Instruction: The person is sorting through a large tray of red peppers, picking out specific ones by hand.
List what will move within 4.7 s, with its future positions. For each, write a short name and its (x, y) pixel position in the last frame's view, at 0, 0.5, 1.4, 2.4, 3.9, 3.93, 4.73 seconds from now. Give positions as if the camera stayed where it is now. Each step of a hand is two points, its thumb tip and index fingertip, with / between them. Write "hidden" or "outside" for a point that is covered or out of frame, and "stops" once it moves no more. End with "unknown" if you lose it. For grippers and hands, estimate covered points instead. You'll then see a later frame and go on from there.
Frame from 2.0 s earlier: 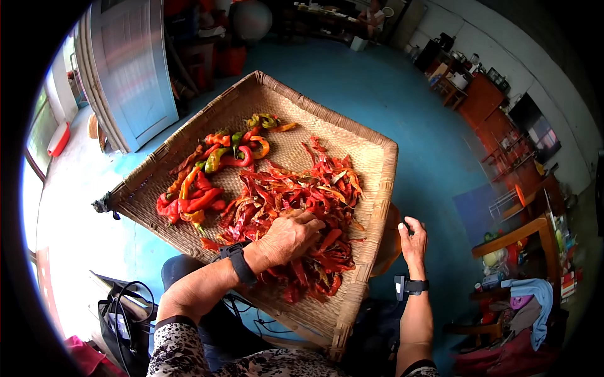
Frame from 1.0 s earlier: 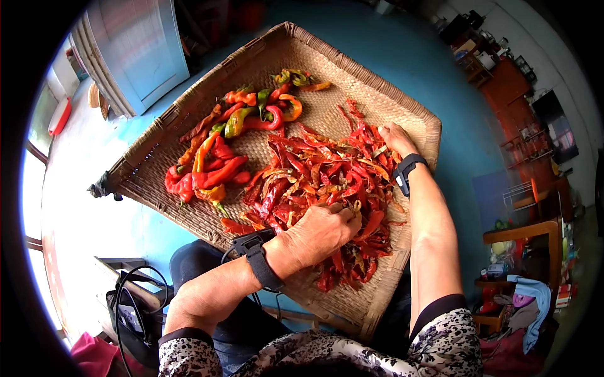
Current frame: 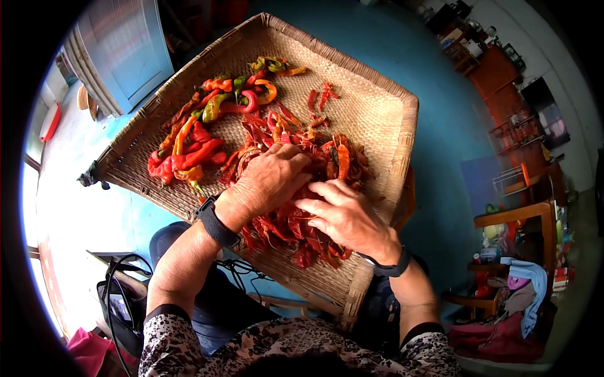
dried orange-brown pepper: hidden hidden hidden hidden (367, 174) (363, 184) (426, 176)
left hand: (300, 176)/(306, 158) (291, 170)/(294, 161) (317, 196)/(328, 183) (306, 179)/(305, 170) (311, 184)/(313, 175) (311, 184)/(314, 175) (300, 190)/(308, 179)
right hand: (311, 217)/(303, 196) (353, 174)/(346, 156) (413, 166)/(419, 156) (365, 186)/(361, 180) (373, 173)/(365, 162) (372, 175)/(365, 164) (439, 165)/(435, 164)

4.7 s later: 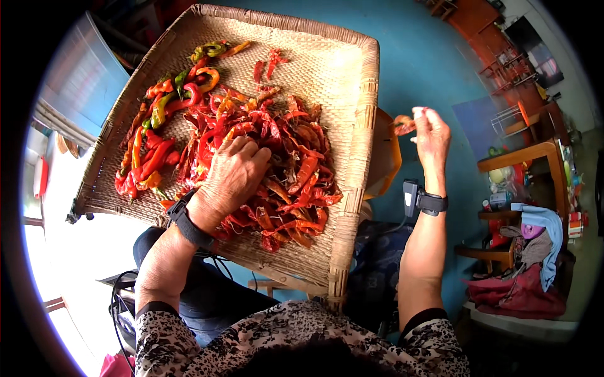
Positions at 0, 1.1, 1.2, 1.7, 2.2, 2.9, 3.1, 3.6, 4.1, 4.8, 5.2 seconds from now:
dried orange pepper: hidden (358, 91) (390, 85) hidden hidden hidden hidden hidden hidden hidden hidden
left hand: (259, 168)/(263, 154) (259, 165)/(260, 157) (258, 163)/(259, 156) (256, 153)/(259, 150) (245, 163)/(254, 154) (244, 173)/(258, 158) (248, 172)/(262, 157) (264, 172)/(267, 166) (271, 187)/(278, 167) (279, 199)/(280, 179) (271, 188)/(275, 176)
right hand: (417, 109)/(413, 109) (366, 114)/(367, 114) (391, 106)/(392, 107) (416, 148)/(419, 144) (379, 176)/(381, 175) (368, 200)/(371, 203) (404, 172)/(406, 174) (399, 143)/(400, 138) (291, 56)/(293, 48) (273, 102)/(270, 100) (299, 138)/(293, 133)

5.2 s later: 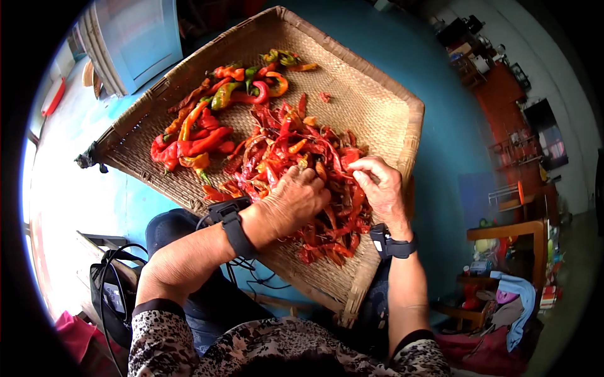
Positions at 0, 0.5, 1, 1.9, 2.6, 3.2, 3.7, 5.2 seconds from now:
dried red pepper: (352, 160) (435, 169) hidden hidden hidden hidden hidden hidden
left hand: (311, 207)/(318, 198) (313, 203)/(317, 198) (319, 202)/(330, 192) (322, 198)/(333, 190) (316, 202)/(328, 195) (326, 215)/(333, 204) (323, 221)/(332, 209) (325, 225)/(342, 214)
right hand: (355, 173)/(351, 167) (434, 170)/(436, 163) (358, 184)/(354, 180) (441, 173)/(440, 172) (439, 175)/(444, 173) (387, 180)/(391, 164) (393, 178)/(392, 176) (424, 168)/(423, 163)

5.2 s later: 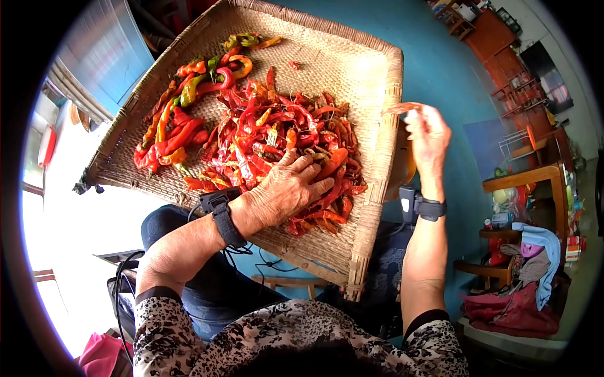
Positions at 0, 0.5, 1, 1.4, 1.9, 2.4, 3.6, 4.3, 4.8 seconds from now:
smooth red pepper: (333, 162) (346, 161) (430, 111) hidden hidden hidden hidden hidden hidden
left hand: (311, 193)/(328, 178) (318, 185)/(328, 169) (319, 202)/(323, 185) (317, 179)/(322, 173) (276, 137)/(283, 126) (265, 158)/(267, 150) (266, 155)/(267, 154) (280, 135)/(285, 122) (280, 151)/(285, 142)
right hand: (410, 113)/(407, 108) (345, 165)/(341, 149) (423, 118)/(423, 118) (352, 171)/(350, 150) (418, 117)/(417, 117) (339, 145)/(332, 130) (411, 117)/(417, 110) (390, 109)/(390, 105) (356, 174)/(357, 159)

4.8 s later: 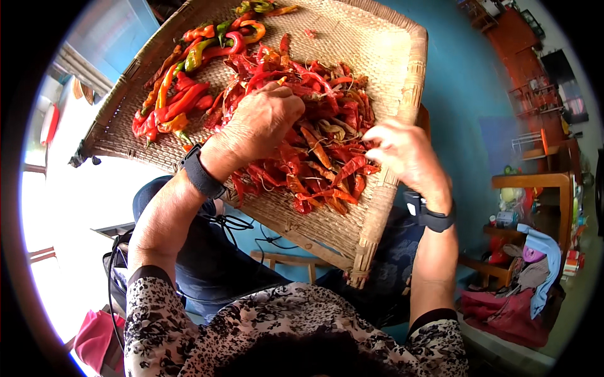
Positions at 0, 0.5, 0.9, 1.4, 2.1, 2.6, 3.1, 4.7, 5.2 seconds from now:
pale dried pepper with stem: hidden (321, 95) (325, 98) (430, 82) hidden hidden hidden hidden hidden
left hand: (290, 120)/(297, 110) (304, 116)/(305, 107) (313, 120)/(313, 106) (291, 85)/(290, 61) (288, 99)/(296, 85) (329, 164)/(345, 150) (325, 180)/(347, 165) (320, 90)/(318, 77) (328, 137)/(331, 121)
right hand: (372, 152)/(374, 135) (383, 125)/(385, 123) (418, 110)/(424, 100) (414, 87)/(414, 84) (415, 93)/(418, 88) (347, 113)/(336, 97) (340, 117)/(337, 96) (406, 72)/(403, 69) (416, 98)/(425, 84)

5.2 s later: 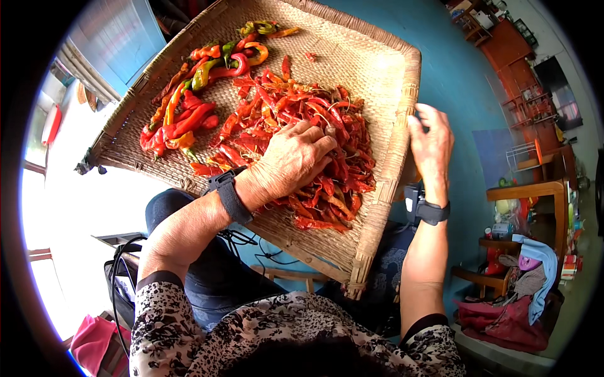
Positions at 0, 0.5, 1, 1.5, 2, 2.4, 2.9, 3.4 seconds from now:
dried orange pepper with stem: hidden (353, 118) (445, 112) hidden hidden hidden hidden hidden
straight dried red pepper: hidden hidden hidden (346, 132) (439, 104) (427, 127) hidden hidden
long red pepper: hidden hidden hidden hidden hidden hidden (312, 103) (424, 100)
left hand: (328, 159)/(331, 144) (320, 130)/(325, 112) (307, 146)/(312, 134) (326, 139)/(324, 129) (306, 137)/(311, 125) (289, 129)/(293, 121) (293, 117)/(293, 111) (298, 129)/(314, 118)
right hand: (409, 121)/(418, 107) (358, 128)/(361, 122) (439, 124)/(440, 125) (341, 140)/(342, 125) (457, 109)/(457, 108) (439, 120)/(442, 121) (354, 130)/(355, 108) (423, 102)/(422, 105)

